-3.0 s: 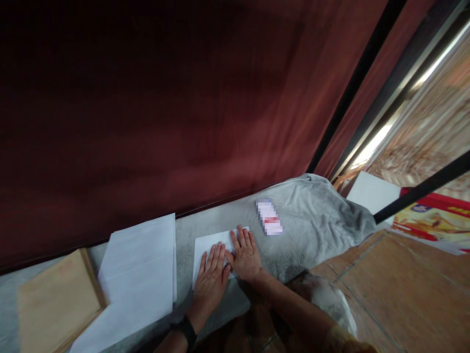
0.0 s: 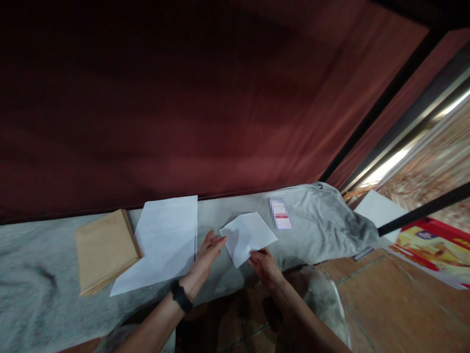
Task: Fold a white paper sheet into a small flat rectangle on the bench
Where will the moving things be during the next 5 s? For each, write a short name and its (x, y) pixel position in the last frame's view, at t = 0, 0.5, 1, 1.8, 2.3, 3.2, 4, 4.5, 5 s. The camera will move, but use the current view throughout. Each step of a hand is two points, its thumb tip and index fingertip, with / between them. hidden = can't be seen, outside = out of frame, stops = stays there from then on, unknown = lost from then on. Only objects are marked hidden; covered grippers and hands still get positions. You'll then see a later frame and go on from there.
folded white paper sheet: (248, 236) (239, 233) (238, 238) stops
left hand: (222, 237)/(215, 231) (226, 240)/(222, 232) (214, 246)/(212, 222) (222, 241)/(223, 228) (241, 242)/(241, 228) (233, 260)/(235, 243) (233, 272)/(240, 258) (233, 272)/(241, 257) (234, 259)/(237, 243)

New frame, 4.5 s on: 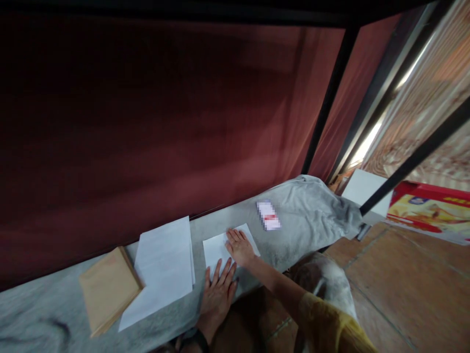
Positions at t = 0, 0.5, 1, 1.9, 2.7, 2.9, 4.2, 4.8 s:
left hand: (232, 283)/(238, 267) (231, 270)/(232, 254) (229, 255)/(222, 242) (230, 256)/(221, 244) (232, 262)/(232, 246) (232, 261)/(230, 246) (226, 255)/(226, 241) (233, 257)/(229, 243)
right hand: (227, 246)/(226, 236) (233, 252)/(231, 238) (239, 251)/(240, 236) (243, 248)/(242, 233) (232, 255)/(229, 242) (237, 254)/(236, 239) (231, 249)/(230, 236) (240, 248)/(240, 233)

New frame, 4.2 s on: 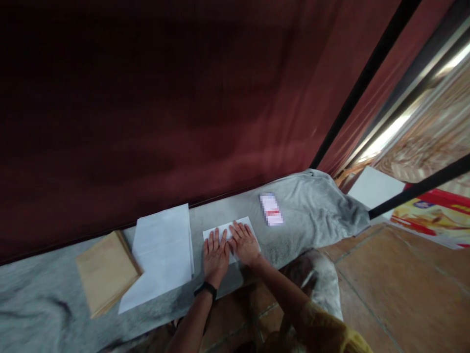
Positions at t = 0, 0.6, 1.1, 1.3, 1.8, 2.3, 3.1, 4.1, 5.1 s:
folded white paper sheet: (230, 242) (230, 243) (231, 243) (231, 243) (231, 243) (229, 241) (215, 229) (232, 245) (232, 244)
left hand: (224, 246)/(225, 232) (232, 249)/(229, 234) (238, 269)/(237, 253) (239, 269)/(237, 252) (240, 248)/(237, 233) (225, 258)/(221, 243) (222, 240)/(224, 231) (235, 261)/(233, 247) (227, 255)/(228, 239)
right hand: (230, 240)/(229, 227) (239, 240)/(240, 225) (228, 246)/(225, 234) (233, 245)/(230, 234) (244, 247)/(240, 234) (251, 239)/(250, 228) (227, 236)/(222, 233) (256, 241)/(254, 231) (232, 241)/(230, 228)

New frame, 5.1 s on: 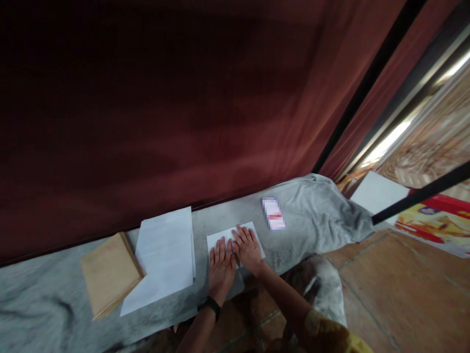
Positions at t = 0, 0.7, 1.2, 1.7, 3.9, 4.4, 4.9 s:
folded white paper sheet: (234, 248) (233, 246) (233, 247) (234, 248) (231, 244) (237, 235) (239, 247)
left hand: (229, 259)/(230, 243) (228, 253)/(223, 239) (227, 254)/(221, 240) (247, 245)/(242, 232) (222, 245)/(218, 241) (223, 256)/(211, 249) (220, 269)/(219, 257)
right hand: (233, 245)/(232, 232) (241, 244)/(242, 229) (238, 249)/(240, 233) (249, 249)/(244, 234) (233, 272)/(227, 247) (246, 247)/(236, 246) (249, 262)/(247, 267)

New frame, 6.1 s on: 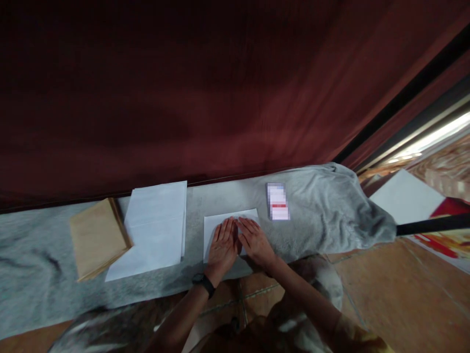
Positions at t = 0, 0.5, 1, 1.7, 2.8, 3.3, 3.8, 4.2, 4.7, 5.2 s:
left hand: (236, 239)/(236, 222) (236, 240)/(236, 223) (238, 242)/(238, 225) (242, 249)/(237, 232) (223, 249)/(217, 233) (245, 250)/(240, 231) (247, 249)/(237, 230) (233, 251)/(235, 233) (234, 234)/(230, 219) (228, 236)/(225, 221)
right hand: (240, 236)/(236, 224) (233, 233)/(232, 217) (235, 233)/(231, 218) (237, 234)/(233, 219) (236, 237)/(232, 224) (248, 227)/(247, 214) (243, 223)/(242, 211) (235, 234)/(233, 221) (237, 235)/(233, 221) (240, 233)/(240, 218)

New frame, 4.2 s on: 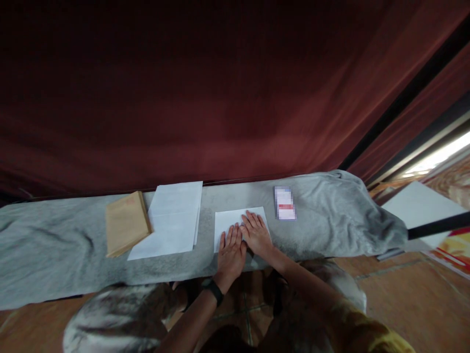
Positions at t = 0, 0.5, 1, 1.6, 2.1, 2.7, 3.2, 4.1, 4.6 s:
left hand: (241, 245)/(243, 228) (242, 229)/(239, 216) (236, 230)/(234, 217) (248, 255)/(245, 238) (246, 266)/(248, 248) (244, 226)/(244, 214) (245, 227)/(244, 213) (250, 252)/(247, 234) (250, 261)/(248, 241)
right hand: (243, 229)/(242, 218) (245, 230)/(242, 217) (248, 229)/(248, 215) (239, 229)/(236, 218) (240, 234)/(236, 222) (239, 254)/(239, 237) (250, 230)/(245, 221) (247, 230)/(243, 219) (242, 229)/(237, 218)

